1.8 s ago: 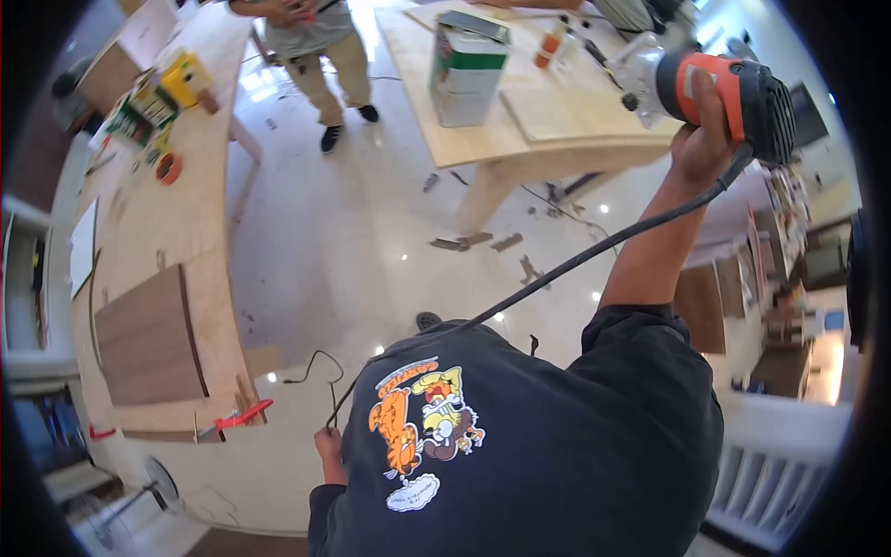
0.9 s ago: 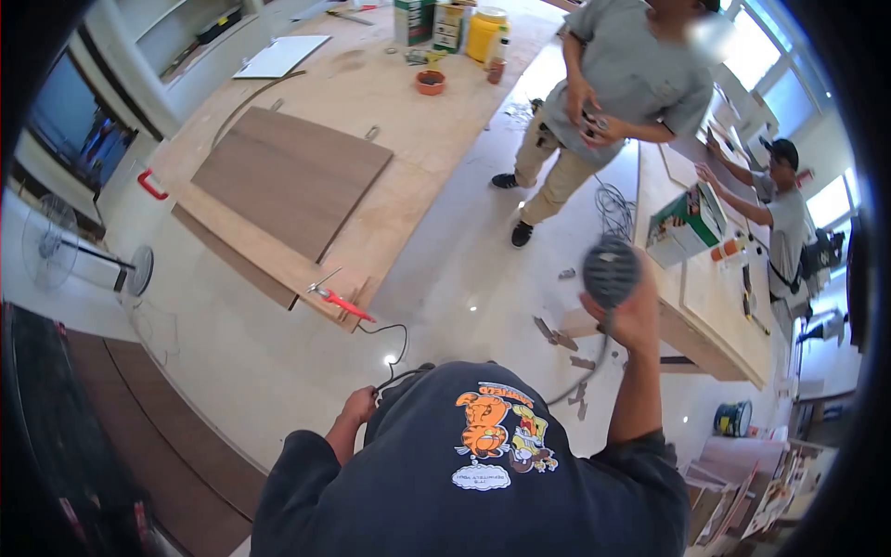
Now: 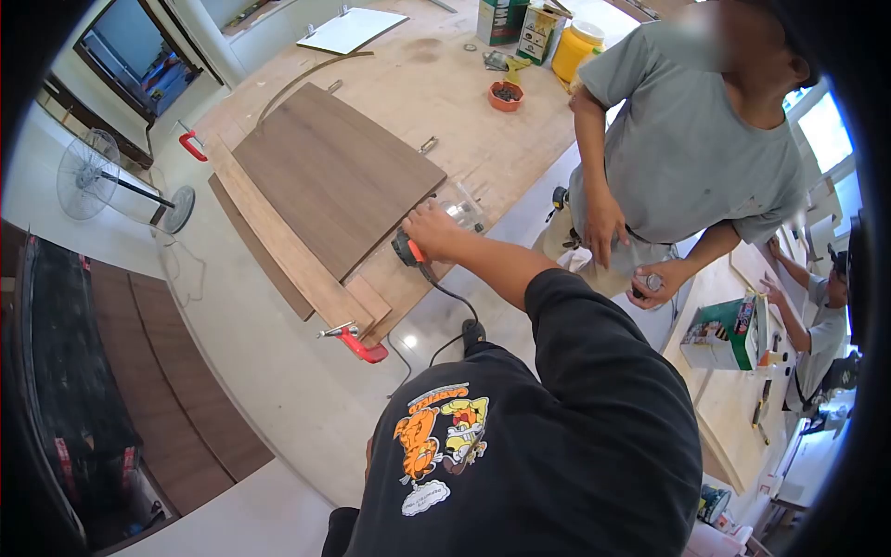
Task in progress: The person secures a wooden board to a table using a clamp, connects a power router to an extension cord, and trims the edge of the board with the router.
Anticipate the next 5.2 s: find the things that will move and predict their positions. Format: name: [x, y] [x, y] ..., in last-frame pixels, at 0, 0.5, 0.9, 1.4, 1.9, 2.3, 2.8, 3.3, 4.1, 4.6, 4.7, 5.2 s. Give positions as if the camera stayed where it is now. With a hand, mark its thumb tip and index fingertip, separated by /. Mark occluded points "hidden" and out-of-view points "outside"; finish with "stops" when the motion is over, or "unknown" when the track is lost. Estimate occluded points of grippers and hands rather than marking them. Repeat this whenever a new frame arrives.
black router power cord with plug: [443, 348] [419, 352] [400, 370] [458, 350] [515, 433] [499, 467] [480, 516] [443, 415] [445, 468] [479, 460] [486, 453] [466, 420]
left hand: [388, 441]/[388, 438] [381, 434]/[382, 431] [382, 399]/[382, 394] [442, 364]/[443, 358] [505, 418]/[509, 415] [558, 406]/[557, 408] [461, 347]/[456, 341] [475, 455]/[472, 447] [444, 478]/[443, 465] [445, 466]/[442, 460] [440, 456]/[438, 450] [395, 415]/[394, 410]
right hand: [430, 254]/[415, 229] [412, 244]/[404, 227] [462, 375]/[464, 366] [534, 466]/[529, 469] [515, 453]/[502, 460] [523, 473]/[520, 469] [494, 539]/[494, 539] [469, 476]/[468, 468] [461, 468]/[456, 470] [528, 456]/[511, 448] [549, 453]/[534, 446] [557, 407]/[546, 402]

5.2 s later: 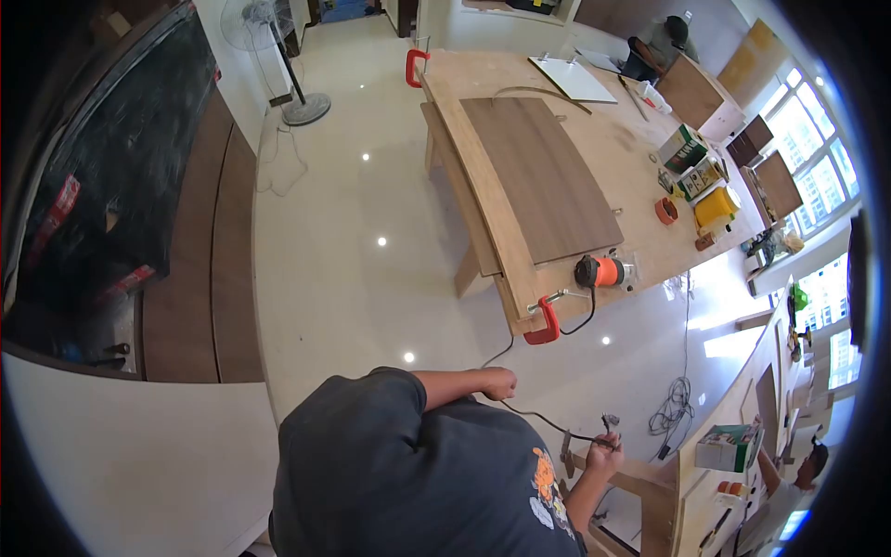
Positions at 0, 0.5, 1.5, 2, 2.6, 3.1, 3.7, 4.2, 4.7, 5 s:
black router power cord with plug: [560, 427] [584, 403] [585, 454] [570, 420] [555, 466] [583, 471] [569, 473] [585, 467] [571, 520] [559, 525]
left hand: [511, 398]/[506, 395] [573, 403]/[570, 409] [583, 464]/[576, 462] [571, 425]/[569, 424] [549, 467]/[553, 460] [578, 473]/[579, 470] [562, 477]/[566, 473] [581, 470]/[582, 465] [564, 525]/[567, 519] [562, 526]/[561, 524]
right hand: [622, 445]/[618, 437] [560, 424]/[548, 423] [471, 534]/[467, 531] [463, 532]/[461, 530] [417, 522]/[416, 522] [477, 555]/[471, 551] [446, 530]/[438, 525] outside/[470, 556] outside outside

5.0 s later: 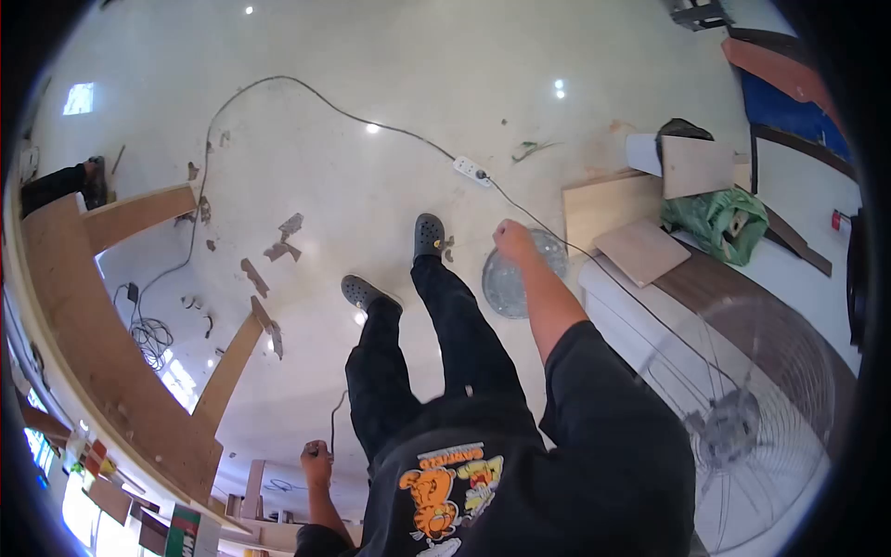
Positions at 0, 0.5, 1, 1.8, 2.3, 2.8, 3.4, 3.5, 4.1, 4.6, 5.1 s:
white power strip: [472, 171] [472, 171] [426, 217] [364, 370] [362, 471] [376, 554] outside outside outside outside outside
black router power cord with plug: [329, 446] [312, 379] [304, 352] [328, 415] [370, 512] outside outside outside outside outside outside
black fan plug with thin cord: [482, 174] [482, 174] [433, 222] [377, 386] [424, 344] hidden hidden hidden hidden hidden hidden
left hand: [323, 443]/[325, 445] [317, 382]/[316, 389] [305, 348]/[304, 351] [361, 398]/[370, 398] [362, 487]/[376, 486] outside outside outside outside outside outside
right hand: [496, 233]/[498, 233] [483, 181]/[495, 165] [430, 219]/[441, 220] [375, 388]/[379, 389] [422, 368]/[420, 340] outside outside outside outside outside [315, 510]/[317, 494]

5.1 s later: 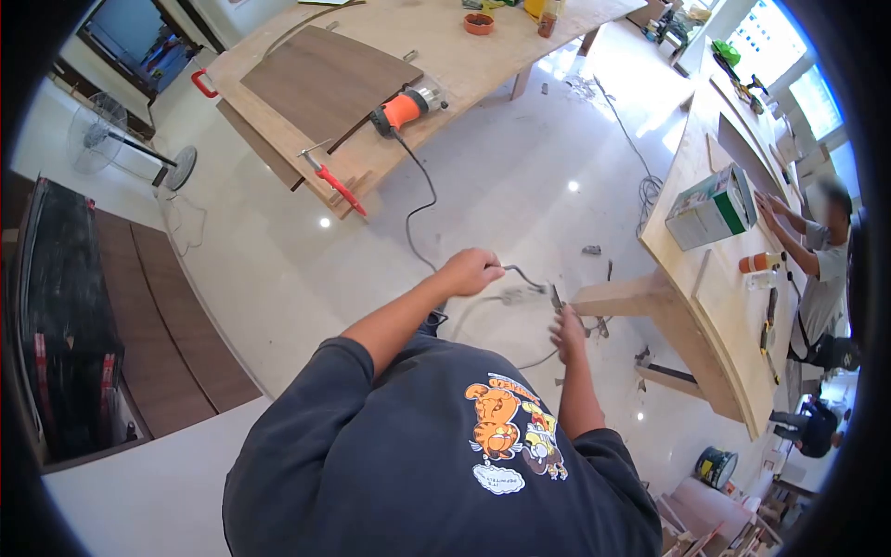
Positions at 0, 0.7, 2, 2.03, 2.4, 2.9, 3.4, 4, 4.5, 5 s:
orange and black trim router: [405, 109] [405, 109] [453, 243] [448, 249] [408, 272] [318, 269] [311, 211] [311, 187] [281, 181] [238, 224]
black router power cord with plug: [512, 270] [441, 219] hidden hidden hidden [430, 282] stops
left hand: [499, 274]/[495, 271] [459, 210]/[461, 209] [454, 273]/[434, 230] [448, 281]/[429, 234] [388, 336]/[371, 268] [283, 293]/[249, 247] [245, 236]/[239, 188] [201, 188]/[205, 154] [202, 192]/[200, 156] [194, 223]/[175, 181]
right hand: [567, 307]/[557, 312] [531, 433]/[533, 439] [467, 234]/[448, 232] [464, 238]/[443, 237] [418, 245]/[388, 255] [295, 235]/[276, 261] [259, 247]/[262, 207] [234, 209]/[239, 188] [223, 200]/[228, 182] [201, 201]/[195, 181]

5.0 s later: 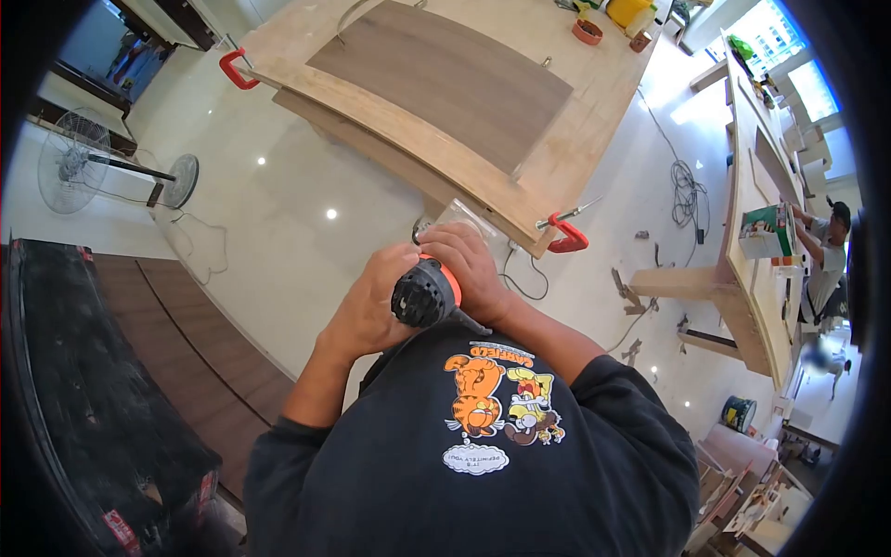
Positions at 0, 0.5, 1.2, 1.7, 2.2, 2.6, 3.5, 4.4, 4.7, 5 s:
orange and black trim router: [432, 284] [434, 288] [428, 288] [446, 274] [494, 247] [499, 241] [501, 220] stops
left hand: [429, 314]/[417, 259] [435, 335]/[389, 271] [455, 333]/[401, 264] [473, 306]/[419, 248] [524, 271]/[488, 219] [523, 258]/[491, 217] [531, 234]/[505, 197] [480, 279]/[465, 254] [488, 291]/[479, 272] [497, 276]/[465, 243]
right hand: [429, 275]/[425, 247] [429, 283]/[431, 256] [425, 290]/[426, 255] [441, 286]/[446, 244] [476, 264]/[488, 224] [484, 264]/[501, 223] [483, 246]/[497, 206] [483, 242]/[486, 210] [475, 246]/[474, 233] [478, 244]/[476, 225]

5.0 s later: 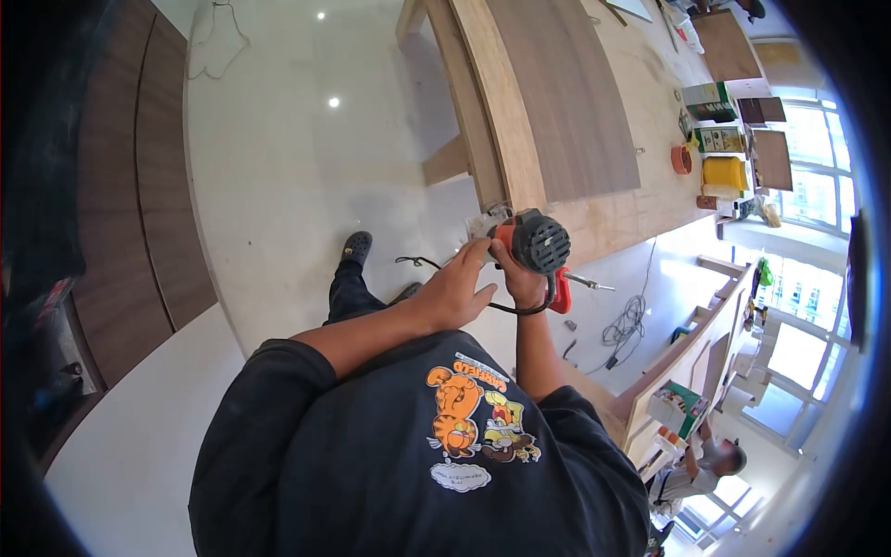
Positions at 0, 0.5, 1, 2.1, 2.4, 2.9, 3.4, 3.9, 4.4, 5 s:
orange and black trim router: [526, 240] [526, 240] [528, 242] [526, 226] [524, 221] [524, 217] [523, 221] [528, 217] stops
left hand: [492, 287]/[489, 237] [500, 293]/[485, 236] [497, 292]/[487, 240] [480, 277]/[488, 236] [475, 267]/[491, 234] [480, 248]/[492, 219] [498, 255]/[502, 212] [501, 244]/[498, 213] stops
right hand: [492, 245]/[502, 228] [488, 246]/[497, 230] [489, 248]/[499, 231] [487, 234]/[495, 224] [486, 228]/[493, 219] [486, 227]/[492, 215] [485, 227]/[496, 212] [487, 231]/[497, 210] [492, 235]/[496, 222] [489, 234]/[494, 219]

